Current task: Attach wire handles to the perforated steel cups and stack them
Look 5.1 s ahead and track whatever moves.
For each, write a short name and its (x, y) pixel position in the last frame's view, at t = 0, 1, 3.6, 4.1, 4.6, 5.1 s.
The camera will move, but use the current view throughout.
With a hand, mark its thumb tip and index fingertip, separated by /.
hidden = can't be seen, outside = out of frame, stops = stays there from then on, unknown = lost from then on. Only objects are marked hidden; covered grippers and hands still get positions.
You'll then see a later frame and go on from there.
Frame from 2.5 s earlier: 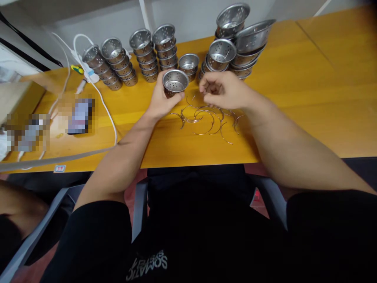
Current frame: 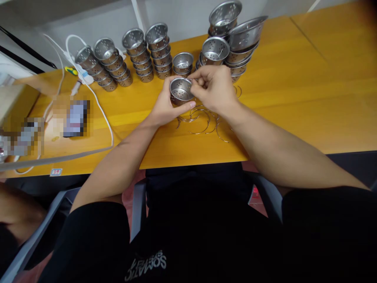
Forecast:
perforated steel cup: (182, 90) (180, 93) hidden (218, 42) stops
perforated steel cup: (183, 63) (183, 63) (183, 63) (183, 63) (183, 63) (179, 73)
curved wire handle: (185, 79) (183, 93) hidden hidden hidden hidden
left hand: (190, 106)/(182, 79) (189, 108)/(184, 84) (182, 98)/(181, 83) (183, 98)/(180, 83) (179, 91)/(173, 77) (178, 89)/(170, 77)
right hand: (182, 88)/(186, 87) (177, 98)/(190, 93) unknown

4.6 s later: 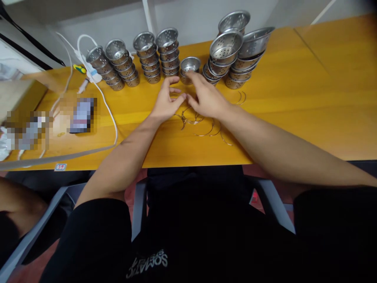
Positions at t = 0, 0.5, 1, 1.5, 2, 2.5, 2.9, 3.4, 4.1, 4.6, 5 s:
perforated steel cup: (190, 67) (186, 76) (181, 84) (185, 84) (178, 83) (179, 82) (179, 82) (179, 81) (182, 86) (185, 89) (187, 88)
perforated steel cup: hidden hidden (178, 93) (170, 87) hidden hidden hidden hidden hidden hidden (168, 87)
curved wire handle: hidden hidden hidden hidden hidden hidden (194, 107) (193, 88) (196, 78) stops
left hand: (185, 93)/(179, 79) (183, 91)/(176, 79) (188, 103)/(178, 77) (179, 97)/(168, 77) (186, 97)/(176, 74) (188, 94)/(177, 72) (189, 93)/(177, 73) (188, 91)/(177, 70) (194, 97)/(184, 71) (195, 99)/(185, 77) (189, 99)/(186, 74)
right hand: (180, 101)/(176, 78) (175, 92)/(181, 87) (178, 96)/(183, 100) (185, 99)/(182, 99) (190, 98)/(182, 88) (197, 110)/(195, 113) (197, 111)/(197, 110) (191, 92)/(188, 88) (191, 85)/(191, 76) (179, 109)/(183, 89) (189, 87)/(202, 86)

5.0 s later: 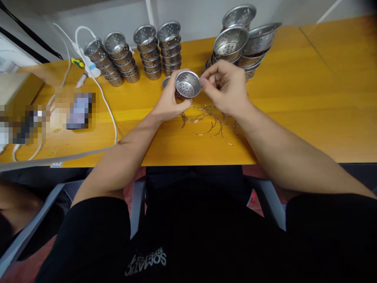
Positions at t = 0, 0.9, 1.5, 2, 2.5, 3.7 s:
perforated steel cup: (188, 85) (188, 88) (191, 91) (193, 92) (187, 91) (186, 87)
curved wire handle: (197, 78) (196, 77) (196, 84) (197, 85) (191, 96) hidden
left hand: (190, 97)/(187, 71) (194, 102)/(188, 76) (199, 110)/(191, 79) (199, 112)/(193, 81) (194, 106)/(191, 82) (195, 99)/(186, 74)
right hand: (190, 84)/(203, 83) (192, 81)/(202, 83) (187, 86)/(201, 85) (187, 89)/(200, 88) (191, 101)/(198, 93) (190, 102)/(190, 96)

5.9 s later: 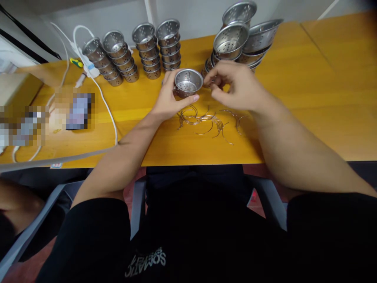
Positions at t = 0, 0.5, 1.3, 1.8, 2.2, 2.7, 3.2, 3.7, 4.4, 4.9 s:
perforated steel cup: (188, 83) (195, 90) (224, 87) (227, 83) (227, 83) (227, 83) (227, 83) hidden hidden hidden
perforated steel cup: (169, 83) (169, 83) (169, 83) (172, 84) (172, 84) (173, 82) (175, 82) (178, 81) (179, 84) (181, 85)
curved wire handle: hidden hidden hidden hidden hidden hidden (189, 107) (191, 89) (196, 76) (196, 76)
left hand: (196, 97)/(188, 71) (197, 103)/(192, 75) (186, 88)/(181, 71) (179, 89)/(167, 69) (178, 90)/(164, 72) (178, 90)/(168, 72) (180, 93)/(171, 71) (186, 93)/(174, 71) (193, 97)/(181, 76) (193, 95)/(182, 73)
right hand: (203, 96)/(200, 92) (197, 107)/(196, 106) (224, 98)/(227, 98) (210, 108)/(206, 108) (207, 113)/(206, 111) (192, 123)/(189, 115) (195, 115)/(193, 117) (187, 96)/(188, 94) (190, 84)/(190, 77) (191, 83)/(192, 78)

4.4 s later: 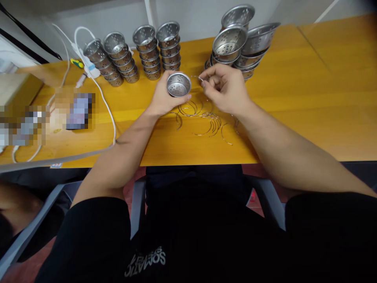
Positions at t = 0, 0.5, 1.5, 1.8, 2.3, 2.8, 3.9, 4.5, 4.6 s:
perforated steel cup: (179, 85) (181, 86) (182, 85) (182, 84) (184, 88) (191, 90) (190, 91) (186, 88) (187, 88)
curved wire handle: (196, 77) (196, 77) (197, 77) (197, 76) (194, 81) (195, 82) (191, 95) hidden hidden
left hand: (193, 97)/(181, 77) (193, 96)/(182, 74) (192, 96)/(182, 75) (189, 95)/(182, 72) (194, 102)/(185, 77) (198, 107)/(189, 79) (198, 105)/(192, 80) (196, 101)/(187, 75) (197, 100)/(189, 74)
right hand: (190, 84)/(190, 78) (191, 83)/(191, 79) (195, 86)/(193, 80) (192, 86)/(200, 84) (190, 87)/(196, 87) (188, 90)/(196, 87) (186, 98)/(200, 90) (192, 93)/(196, 89) (192, 97)/(194, 93)

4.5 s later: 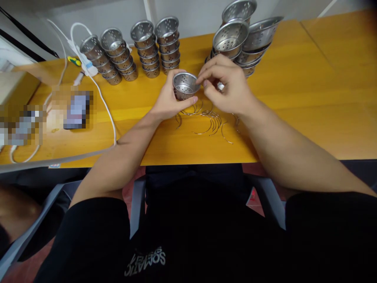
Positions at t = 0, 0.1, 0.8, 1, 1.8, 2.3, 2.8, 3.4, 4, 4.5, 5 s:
perforated steel cup: (186, 86) (187, 86) (186, 86) (188, 89) (237, 76) (230, 79) stops
left hand: (196, 99)/(187, 73) (197, 98)/(189, 71) (197, 95)/(188, 73) (199, 101)/(192, 73) (190, 100)/(191, 84) (191, 101)/(192, 88) (193, 101)/(192, 89) stops
right hand: (192, 91)/(196, 87) (192, 95)/(194, 91) (192, 101)/(189, 92) (192, 107)/(194, 104) (239, 93)/(242, 90) (226, 90)/(234, 92) (232, 90)/(236, 92) (231, 82)/(231, 81) (230, 82)/(230, 78) (231, 94)/(241, 92) (226, 96)/(231, 97)

